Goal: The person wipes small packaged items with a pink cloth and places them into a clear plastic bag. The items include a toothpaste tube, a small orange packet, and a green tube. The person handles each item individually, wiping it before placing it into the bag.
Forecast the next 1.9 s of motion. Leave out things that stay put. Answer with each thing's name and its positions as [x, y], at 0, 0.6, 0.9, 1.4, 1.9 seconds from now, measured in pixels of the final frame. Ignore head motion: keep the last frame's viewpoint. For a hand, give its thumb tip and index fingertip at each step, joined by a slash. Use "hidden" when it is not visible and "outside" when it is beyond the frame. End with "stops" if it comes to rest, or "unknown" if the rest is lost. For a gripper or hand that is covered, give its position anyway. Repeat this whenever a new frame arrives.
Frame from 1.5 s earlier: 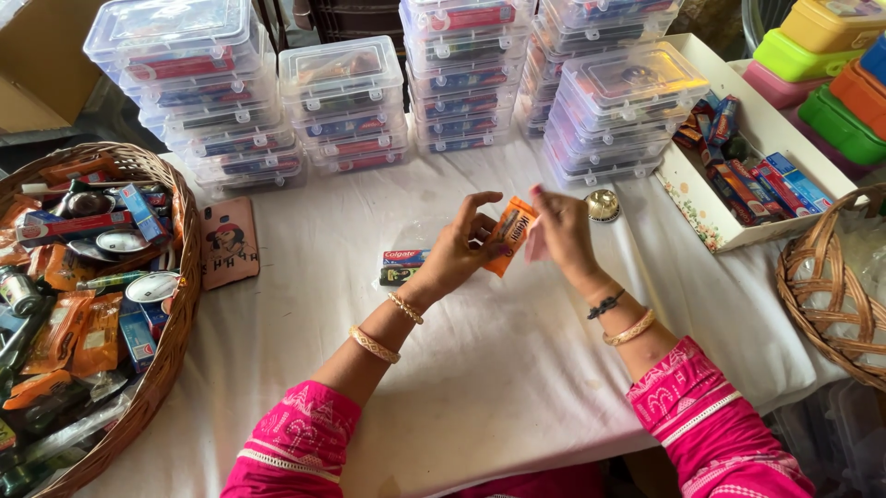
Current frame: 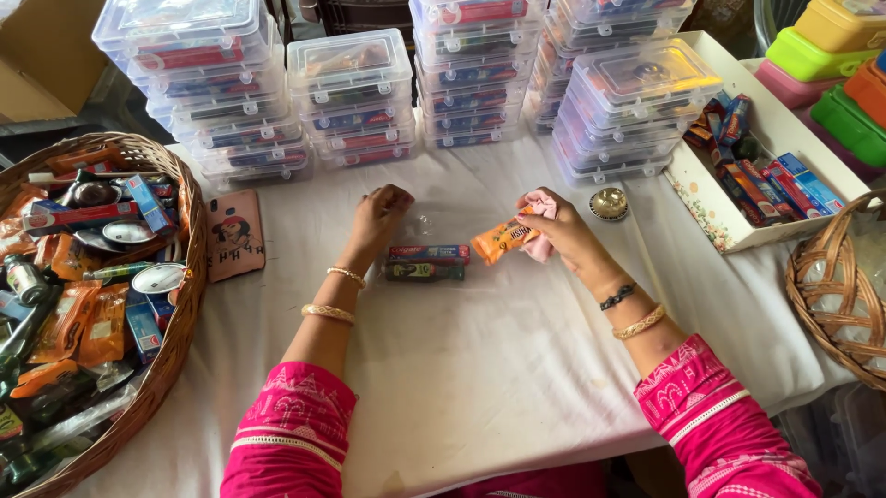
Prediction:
small orange packet: [503, 239] [474, 230] [460, 232] [428, 230] [428, 230]
pink cloth: [539, 225] [508, 236] [500, 237] [496, 239] [517, 214]
right hand: [521, 219]/[521, 209] [494, 234]/[500, 208] [491, 238]/[493, 206] [497, 237]/[485, 196] [527, 215]/[509, 197]

